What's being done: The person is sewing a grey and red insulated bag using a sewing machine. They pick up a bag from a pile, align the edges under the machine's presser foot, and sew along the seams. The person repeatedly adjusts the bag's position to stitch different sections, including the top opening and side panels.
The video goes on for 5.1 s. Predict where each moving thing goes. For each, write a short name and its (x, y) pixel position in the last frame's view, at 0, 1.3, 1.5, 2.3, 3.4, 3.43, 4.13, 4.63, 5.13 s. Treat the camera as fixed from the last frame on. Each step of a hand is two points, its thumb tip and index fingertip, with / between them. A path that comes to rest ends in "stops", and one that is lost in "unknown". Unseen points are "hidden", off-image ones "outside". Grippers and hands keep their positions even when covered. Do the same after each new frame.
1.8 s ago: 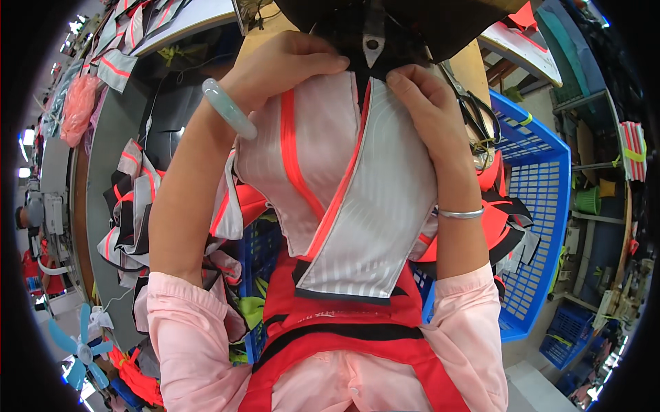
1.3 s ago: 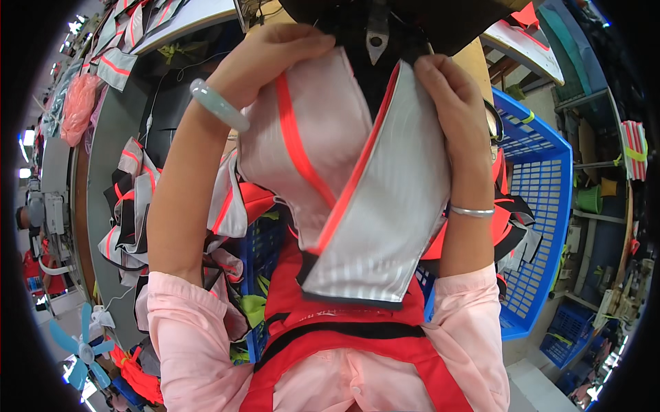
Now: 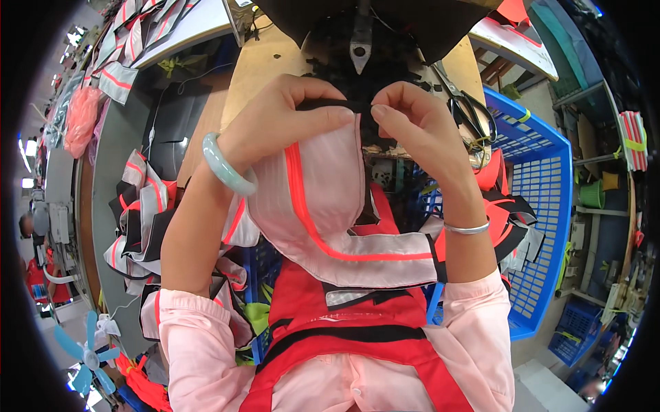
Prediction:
grey and red fabric bag panel: (325, 206) (323, 194) (309, 239) (350, 273) (366, 194) (367, 194) (369, 183) (381, 268) (512, 230)
grey and red fabric bag panel: (240, 219) (240, 219) (240, 219) (234, 232) (276, 205) (277, 204) (279, 182) (280, 198) (255, 209)
left hand: (349, 120)/(343, 112) (331, 94)/(336, 89) (356, 142)/(355, 138) (321, 274)/(318, 262) (335, 93)/(329, 87) (336, 91)/(329, 85) (329, 74)/(323, 68) (304, 130)/(303, 121) (306, 239)/(306, 224)
right hand: (378, 111)/(376, 112) (400, 85)/(398, 87) (324, 200)/(318, 186) (350, 287)/(351, 266) (383, 110)/(396, 108) (383, 106)/(396, 106) (379, 89)/(382, 75) (458, 288)/(456, 263) unknown

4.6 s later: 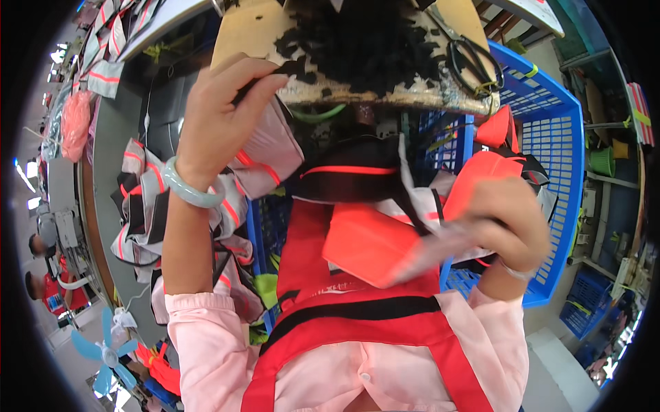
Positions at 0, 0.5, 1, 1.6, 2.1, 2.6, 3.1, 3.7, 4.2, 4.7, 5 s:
grey and red fabric bag panel: (387, 227) (523, 184) (507, 159) stops
grey and red fabric bag panel: (263, 160) (229, 170) (297, 243) (280, 175) (284, 139) (287, 125) (282, 120) (297, 158) (283, 187) (322, 187) (322, 187)
left hand: (276, 83)/(274, 74) (288, 196)/(283, 178) (324, 255)/(316, 214) (309, 110)/(316, 101) (303, 48)/(312, 44) (297, 34)/(306, 31) (297, 27)/(307, 24) (331, 91)/(331, 79) (393, 246)/(412, 239) (291, 152)/(314, 120) (299, 133)/(301, 123)

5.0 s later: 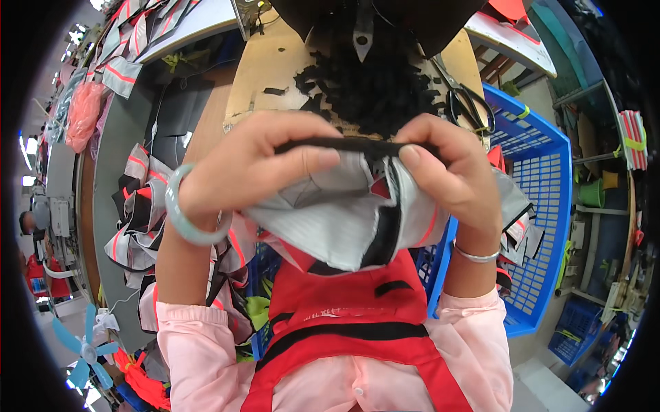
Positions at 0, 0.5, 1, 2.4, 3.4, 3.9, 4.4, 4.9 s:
grey and red fabric bag panel: (345, 211) (330, 156) (327, 147) (315, 167) (373, 184) (339, 235) (334, 194) (329, 172)
left hand: (331, 164)/(331, 154) (324, 81)/(326, 83) (323, 64)/(329, 66) (338, 81)/(328, 80) (379, 159)/(372, 152) (323, 218)/(315, 203) (308, 110)/(302, 114) (309, 61)/(311, 69)
right hand: (407, 157)/(403, 155) (379, 81)/(378, 89) (380, 68)/(375, 76) (374, 76)/(373, 80) (299, 182)/(295, 162) (370, 200)/(368, 198) (399, 119)/(399, 120) (385, 76)/(385, 82)

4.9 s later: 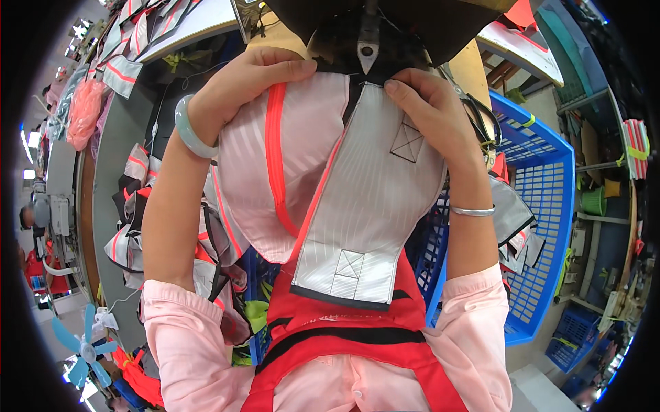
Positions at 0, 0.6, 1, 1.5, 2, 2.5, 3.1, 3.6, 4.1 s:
grey and red fabric bag panel: (330, 185) (303, 194) (310, 195) (307, 183) (304, 179) (318, 196) (354, 250) (345, 216) (340, 174)
left hand: (311, 68)/(313, 77) (312, 119)/(319, 103) (333, 123)/(335, 104) (337, 83)/(340, 84) (335, 76)/(344, 75) (346, 121)/(339, 116) (335, 251)/(337, 231) (333, 147)/(329, 123) (326, 87)/(320, 84)
right hand: (391, 86)/(391, 92) (398, 175)/(387, 167) (382, 111)/(382, 108) (379, 81)/(376, 89) (386, 73)/(377, 77) (370, 154)/(369, 146) (369, 244)/(365, 227) (406, 157)/(405, 152) (385, 92)/(384, 102)

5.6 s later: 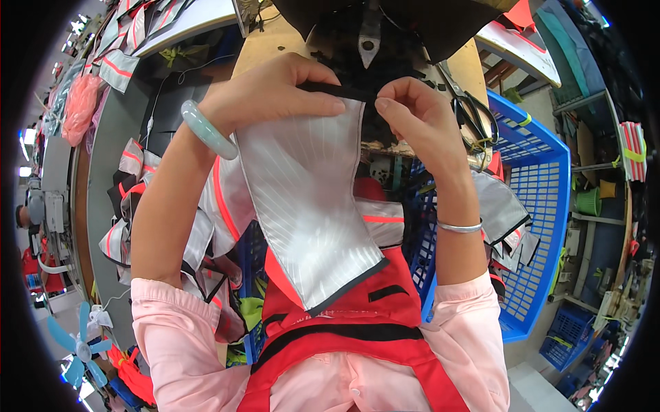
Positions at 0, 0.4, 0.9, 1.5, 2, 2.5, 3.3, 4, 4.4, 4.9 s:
grey and red fabric bag panel: (309, 201) (307, 181) (309, 170) (327, 203) (343, 261) (379, 261) (380, 211) (394, 267) (534, 260) (500, 235)
grey and red fabric bag panel: (225, 206) (225, 206) (225, 206) (225, 206) (255, 267) (294, 232) (278, 145) (261, 183) (266, 201) (287, 178)
left hand: (336, 109)/(327, 96) (336, 94)/(329, 87) (335, 81)/(336, 73) (347, 139)/(340, 131) (310, 246)/(312, 234) (336, 151)/(327, 156) (319, 64)/(319, 63) (300, 115)/(302, 108) (334, 123)/(336, 116) (352, 101)/(347, 100)
right hand: (381, 103)/(379, 103) (378, 82)/(375, 88) (381, 67)/(378, 72) (298, 209)/(291, 194) (346, 254)/(350, 243) (410, 157)/(409, 149) (385, 81)/(386, 85) (538, 248)/(530, 250) (637, 254)/(641, 247) (386, 101)/(380, 101)

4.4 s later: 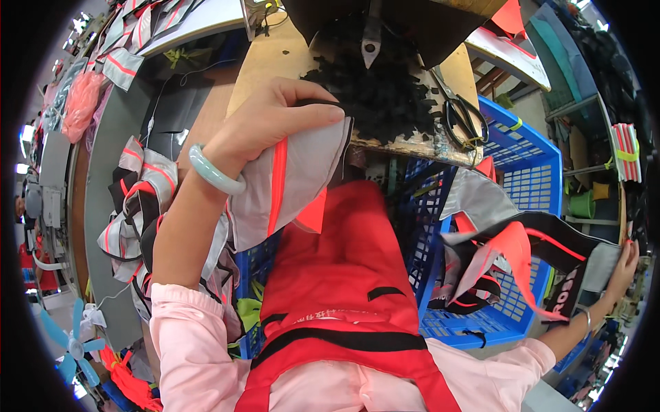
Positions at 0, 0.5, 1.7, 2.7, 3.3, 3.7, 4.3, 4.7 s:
grey and red fabric bag panel: (526, 257) (492, 221) stops
grey and red fabric bag panel: (284, 180) (297, 167) (294, 151) (353, 265) (343, 205) (331, 174) (333, 168) (328, 178)
left hand: (341, 118)/(341, 113) (356, 99)/(350, 100) (344, 70)/(346, 72) (358, 243)/(361, 229) (347, 123)/(338, 111) (335, 85)/(326, 82) (335, 69)/(333, 68) (320, 86)/(318, 85)
right hand: (629, 244)/(632, 237) (386, 101)/(379, 102) (399, 80)/(387, 86) (405, 236)/(399, 229) (396, 126)/(394, 123) (383, 91)/(378, 96) (387, 78)/(382, 82) (400, 125)/(394, 125)

